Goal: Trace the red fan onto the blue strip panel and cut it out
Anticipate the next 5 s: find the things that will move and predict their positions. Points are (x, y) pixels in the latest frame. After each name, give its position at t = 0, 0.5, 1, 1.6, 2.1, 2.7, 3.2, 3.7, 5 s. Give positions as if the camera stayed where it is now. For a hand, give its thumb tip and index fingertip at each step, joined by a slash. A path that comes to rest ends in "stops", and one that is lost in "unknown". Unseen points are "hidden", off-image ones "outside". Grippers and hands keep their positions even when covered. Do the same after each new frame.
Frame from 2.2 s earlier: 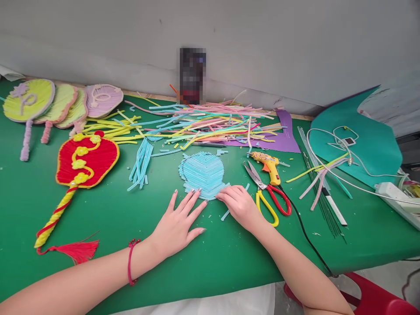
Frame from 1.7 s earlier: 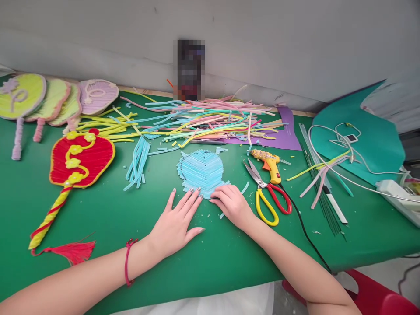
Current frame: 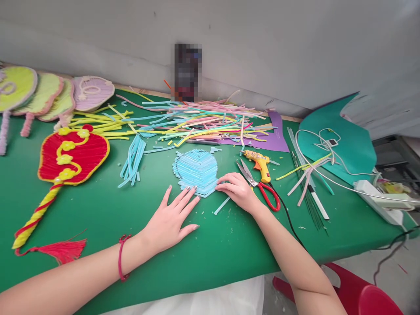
yellow hot glue gun: (260, 162) (260, 162) (260, 162) (260, 162) (260, 162) (260, 162) (260, 162) (280, 158) (234, 165)
left hand: (199, 225)/(201, 198) (200, 221)/(203, 199) (186, 203)/(191, 200) (199, 196)/(197, 197) (198, 194)/(193, 198) (198, 195)/(195, 195) (186, 175)/(185, 177) (176, 178)/(165, 175) (186, 171)/(180, 161)
right hand: (221, 189)/(217, 190) (221, 187)/(217, 189) (216, 192)/(213, 194) (214, 194)/(212, 196) (216, 194)/(212, 197) (220, 192)/(219, 190) (265, 165)/(270, 170) (283, 165)/(280, 169) (234, 173)/(229, 177)

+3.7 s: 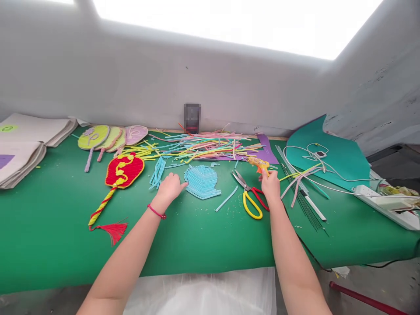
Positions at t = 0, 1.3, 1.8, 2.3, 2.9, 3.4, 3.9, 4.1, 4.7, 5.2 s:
light blue pipe-cleaner panel: (201, 180) (202, 182) (201, 181) (201, 181) (201, 181) (201, 181) (201, 182) (200, 184) (195, 168) (191, 167)
yellow hot glue gun: (261, 165) (227, 172) (232, 170) (247, 170) (265, 169) (220, 175) (220, 175) (219, 176) (238, 173) (225, 178)
left hand: (186, 183)/(179, 182) (194, 177)/(189, 172) (225, 175)/(225, 176) (216, 176)/(218, 177) (241, 164)/(244, 166) (182, 174)/(183, 176) (191, 171)/(191, 176) (200, 180)/(198, 182) (187, 168)/(188, 167) (191, 171)/(189, 171)
right hand: (264, 170)/(265, 174) (227, 177)/(226, 182) (232, 176)/(229, 182) unknown

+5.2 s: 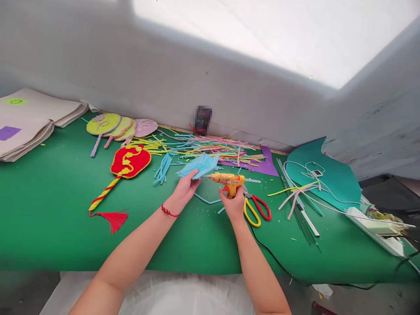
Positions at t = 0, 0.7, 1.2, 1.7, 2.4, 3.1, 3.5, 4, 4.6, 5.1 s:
yellow hot glue gun: (230, 181) (227, 182) (228, 182) (231, 181) (233, 180) (236, 180) (230, 181) (238, 180) stops
right hand: (219, 189)/(230, 188) (218, 190)/(227, 188) (219, 190)/(227, 185) (223, 189)/(230, 186) (225, 188)/(232, 184) (227, 187)/(234, 184) (223, 189)/(229, 186) (228, 187)/(235, 184) stops

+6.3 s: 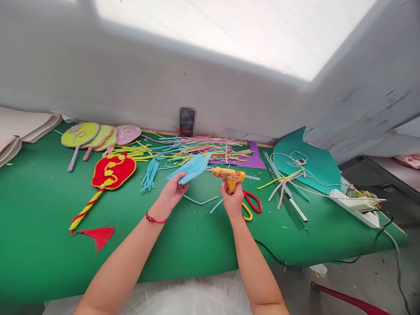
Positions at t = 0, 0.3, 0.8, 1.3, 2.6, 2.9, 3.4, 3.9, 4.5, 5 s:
light blue pipe-cleaner panel: (192, 167) (193, 167) (194, 168) (194, 169) (197, 170) (197, 171) (194, 182) (192, 180) (196, 183) (196, 183)
yellow hot glue gun: (231, 176) (232, 176) (232, 175) (234, 175) (236, 174) (240, 173) (248, 182) stops
left hand: (186, 174)/(184, 173) (187, 174)/(184, 173) (189, 174)/(185, 174) (188, 175)/(186, 173) (190, 175)/(187, 175) (191, 176)/(188, 174) (191, 182)/(189, 181) (189, 180)/(182, 182) (183, 179)/(179, 171) (183, 188)/(184, 189)
right hand: (222, 185)/(228, 182) (223, 185)/(229, 181) (224, 184)/(229, 182) (225, 184)/(231, 184) (228, 183)/(233, 182) (231, 179)/(237, 181) (248, 186)/(253, 186) (213, 202)/(209, 202) (216, 197)/(212, 201) (214, 194)/(210, 196)

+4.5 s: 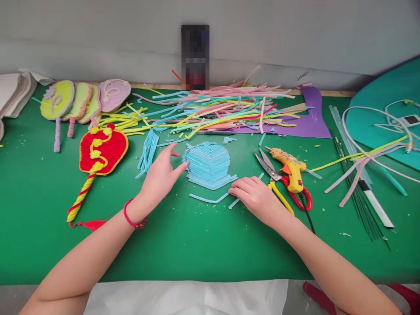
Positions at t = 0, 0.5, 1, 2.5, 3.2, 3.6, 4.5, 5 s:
V-shaped light blue pipe cleaner: (216, 202) (213, 193) (213, 191) stops
left hand: (188, 164)/(182, 150) (188, 176)/(191, 176) (192, 184)/(192, 181) (204, 182)/(205, 184) (206, 184)/(206, 184) (206, 182)/(206, 184) (201, 181)/(204, 185) (200, 179)/(204, 185)
right hand: (237, 191)/(231, 195) (235, 186)/(228, 187) (235, 186)/(228, 187) (235, 181)/(230, 177) stops

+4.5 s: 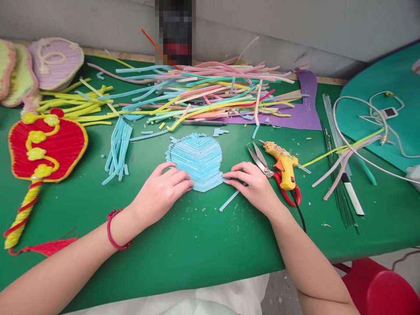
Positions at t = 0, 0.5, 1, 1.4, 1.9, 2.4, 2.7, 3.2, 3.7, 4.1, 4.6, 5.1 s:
straight light blue pipe cleaner: (234, 196) (234, 196) (234, 196) (234, 196) (234, 196) (234, 196) (234, 196) (234, 196) (234, 196) (234, 196) (228, 215) (201, 210)
left hand: (187, 184)/(192, 188) (187, 183)/(192, 187) (187, 183)/(192, 187) (190, 186)/(194, 186) (204, 202)/(207, 193) (205, 210)/(215, 192) (196, 190)/(202, 175) (171, 181)/(172, 177) (167, 167)/(168, 169) (161, 164)/(165, 167) (183, 223)/(188, 210) (190, 205)/(193, 202)
right hand: (228, 180)/(222, 177) (228, 180)/(222, 177) (227, 179)/(223, 178) (227, 178)/(226, 178) (225, 178)/(224, 180) (225, 179)/(223, 176) (224, 180)/(221, 178) (214, 192)/(209, 182) (208, 199)/(200, 195) (249, 177)/(244, 176) (240, 203)/(235, 204) (213, 204)/(210, 202)

